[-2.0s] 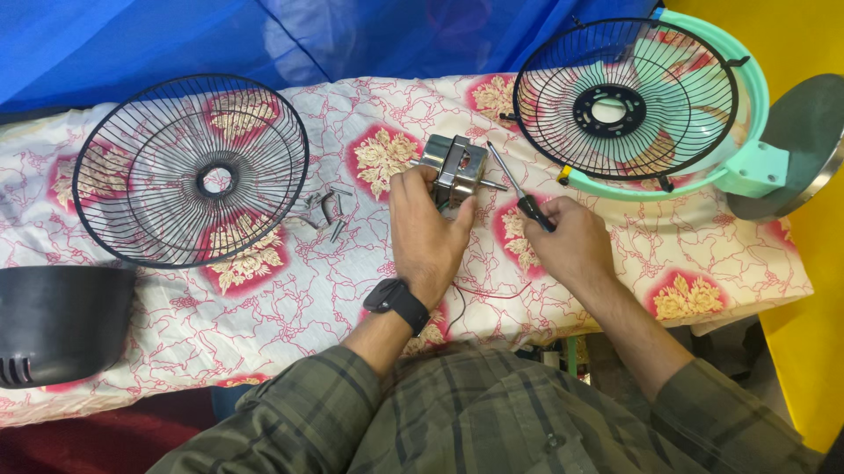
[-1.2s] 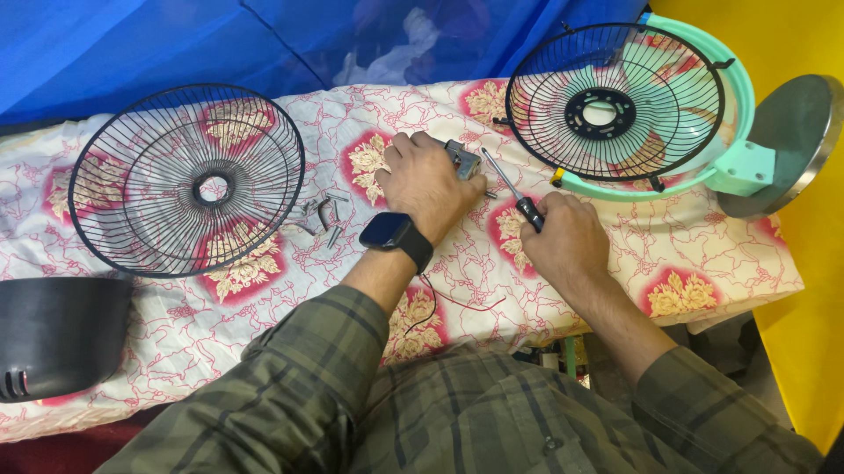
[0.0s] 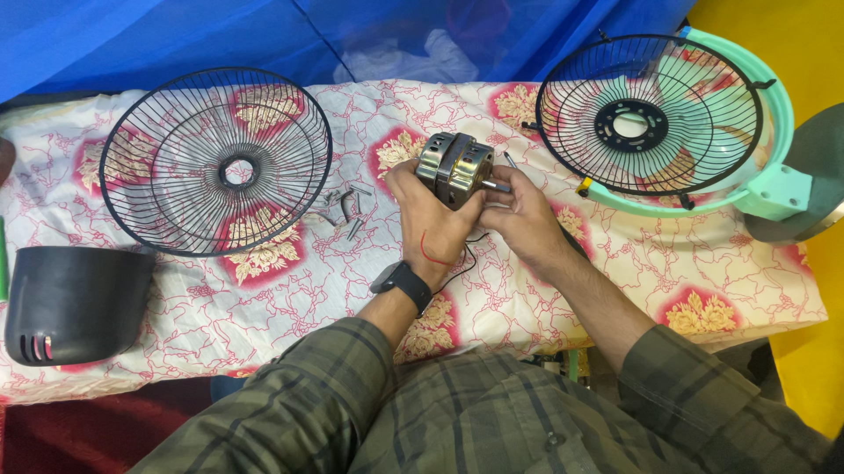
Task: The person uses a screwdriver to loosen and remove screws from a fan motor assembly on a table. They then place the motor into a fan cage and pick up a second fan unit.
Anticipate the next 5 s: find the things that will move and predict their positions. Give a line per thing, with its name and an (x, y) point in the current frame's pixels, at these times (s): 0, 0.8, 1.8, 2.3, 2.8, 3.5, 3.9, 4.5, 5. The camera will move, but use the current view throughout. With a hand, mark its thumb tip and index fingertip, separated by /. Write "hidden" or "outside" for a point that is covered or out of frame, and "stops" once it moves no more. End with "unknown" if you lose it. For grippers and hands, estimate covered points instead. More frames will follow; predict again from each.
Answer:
long silver screw: hidden hidden (436, 190) (429, 208) (439, 199) (451, 195) (457, 197) stops
left hand: (480, 193)/(418, 160) (417, 219)/(418, 192) (428, 191)/(420, 174) (410, 204)/(417, 207) (345, 225)/(334, 203) (342, 217)/(339, 197) (418, 188)/(418, 180) (434, 203)/(429, 185) (437, 201)/(439, 190)
right hand: (479, 216)/(483, 171) (494, 216)/(493, 183) (464, 189)/(464, 179) (450, 215)/(446, 206) (453, 209)/(452, 200) (470, 201)/(467, 190) (476, 203)/(476, 192) (481, 206)/(483, 200) (480, 199)/(481, 194)

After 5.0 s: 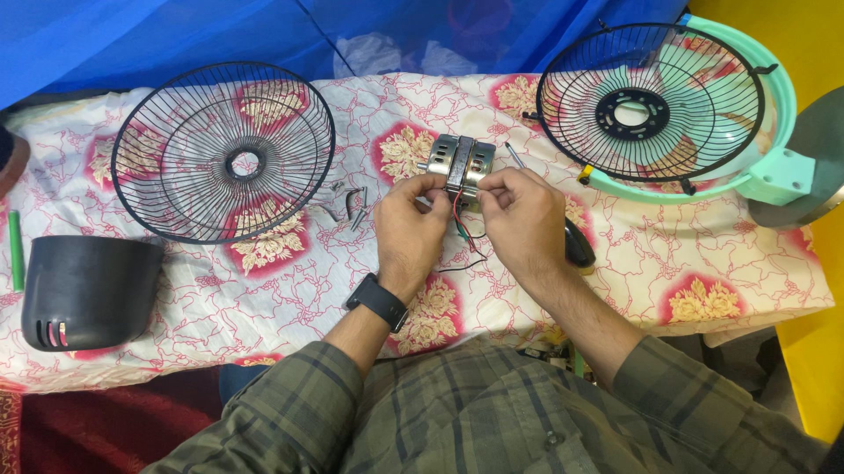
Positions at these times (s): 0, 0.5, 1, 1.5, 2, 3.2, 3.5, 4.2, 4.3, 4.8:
left hand: (441, 194)/(443, 182) (443, 193)/(444, 182) (445, 194)/(445, 183) (446, 198)/(446, 186) (445, 198)/(445, 185) (461, 204)/(460, 183) (444, 202)/(443, 184) (452, 200)/(444, 173) (454, 203)/(445, 172) (440, 184)/(428, 166)
right hand: (485, 191)/(485, 186) (484, 190)/(484, 186) (485, 191)/(484, 185) (479, 192)/(481, 188) (477, 190)/(480, 180) (483, 195)/(490, 182) (484, 201)/(500, 196) (478, 198)/(490, 198) (478, 197)/(489, 201) (475, 197)/(487, 195)

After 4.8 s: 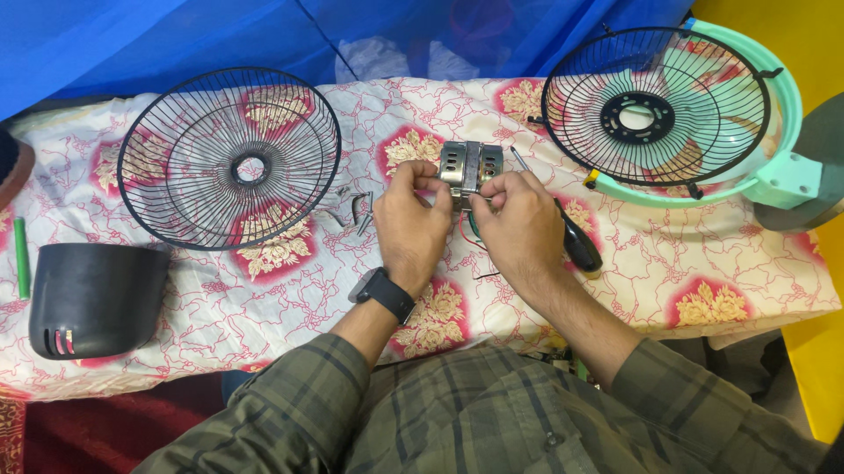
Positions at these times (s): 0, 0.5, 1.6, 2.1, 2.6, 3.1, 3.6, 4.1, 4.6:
black-handled screwdriver: (563, 217) (563, 217) (563, 217) (563, 217) (563, 217) (563, 217) (563, 217) (563, 217) (546, 208)
left hand: (442, 187)/(430, 169) (445, 193)/(440, 175) (447, 197)/(444, 184) (446, 195)/(436, 183) (441, 198)/(432, 173) (446, 201)/(435, 171) (447, 188)/(433, 171) (448, 210)/(433, 170) (502, 190)/(429, 140)
right hand: (476, 200)/(489, 198) (473, 198)/(486, 197) (473, 197)/(485, 196) (473, 197)/(485, 196) (473, 198)/(485, 196) (473, 198)/(485, 198) (472, 198)/(484, 198) (471, 198)/(485, 195) (538, 235)/(565, 210)

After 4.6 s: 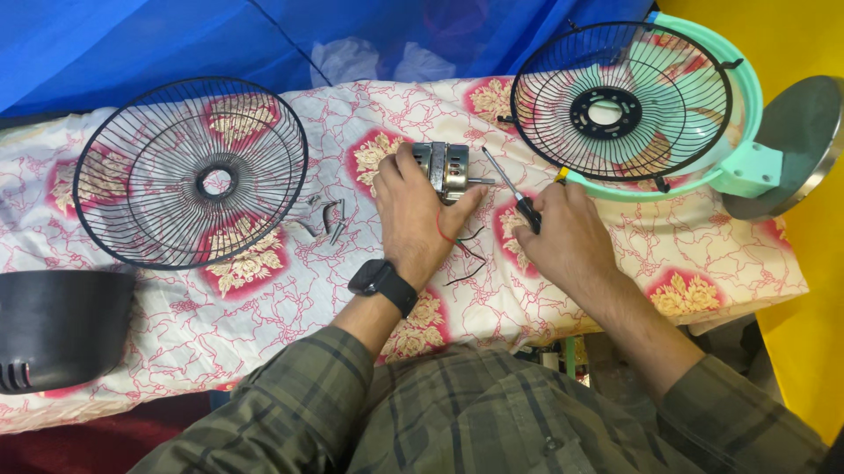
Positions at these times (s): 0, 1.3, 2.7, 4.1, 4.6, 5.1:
silver metal fan motor: (440, 170) (421, 159) (418, 166) (403, 159) stops
black-handled screwdriver: (524, 205) (500, 206) (494, 209) (484, 205) (495, 199) (484, 208)
left hand: (480, 190)/(405, 142) (437, 186)/(417, 126) (434, 198)/(419, 136) (420, 185)/(404, 137) (426, 182)/(408, 134) (428, 185)/(407, 132)
right hand: (518, 232)/(543, 207) (510, 231)/(514, 225) (505, 241)/(528, 225) (511, 220)/(507, 243) (522, 207)/(510, 205) (514, 220)/(506, 249)

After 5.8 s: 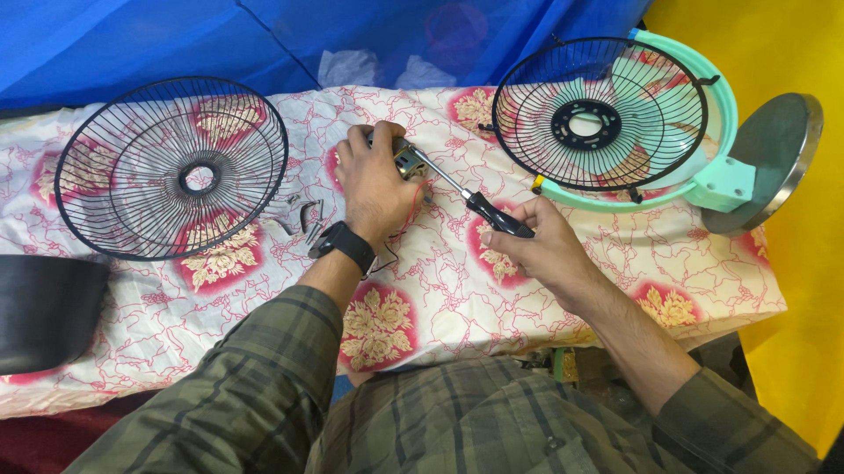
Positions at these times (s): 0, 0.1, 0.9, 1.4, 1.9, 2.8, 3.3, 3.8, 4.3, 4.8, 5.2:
black-handled screwdriver: (475, 201) (475, 201) (477, 198) (481, 192) (480, 192) (480, 188) (478, 192) (477, 192) (477, 195) (481, 198) (498, 192)
left hand: (422, 188)/(399, 134) (422, 186)/(399, 133) (418, 181)/(396, 131) (419, 184)/(395, 133) (419, 183)/(393, 131) (418, 183)/(393, 130) (417, 190)/(395, 133) (413, 190)/(396, 132) (414, 190)/(398, 133) (414, 199)/(403, 135) (404, 195)/(350, 132)
right hand: (486, 232)/(508, 223) (493, 222)/(501, 233) (489, 233)/(515, 223) (508, 217)/(527, 211) (512, 226)/(527, 210) (520, 195)/(515, 224) (489, 218)/(508, 212) (498, 203)/(497, 229) (485, 215)/(496, 219) (482, 213)/(492, 235) (502, 214)/(513, 222)

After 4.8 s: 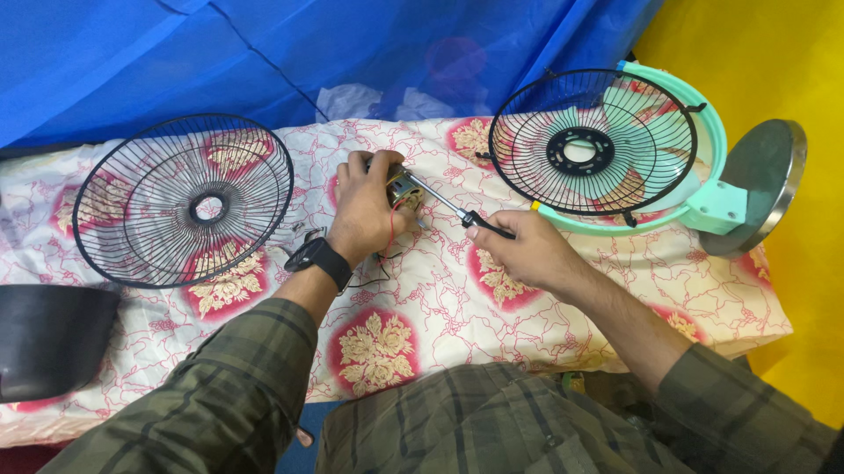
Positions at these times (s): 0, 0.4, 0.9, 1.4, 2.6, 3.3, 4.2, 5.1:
black-handled screwdriver: (470, 219) (485, 213) (465, 232) (467, 237) (468, 229) stops
left hand: (407, 221)/(396, 160) (397, 217)/(345, 158) (407, 207)/(371, 164) (408, 209)/(384, 163) stops
right hand: (470, 233)/(482, 254) (490, 234)/(501, 242) (469, 251)/(476, 255) (469, 255)/(475, 258) (480, 250)/(496, 248) (470, 248)/(484, 253) (468, 260)/(493, 248) (478, 257)/(499, 238)

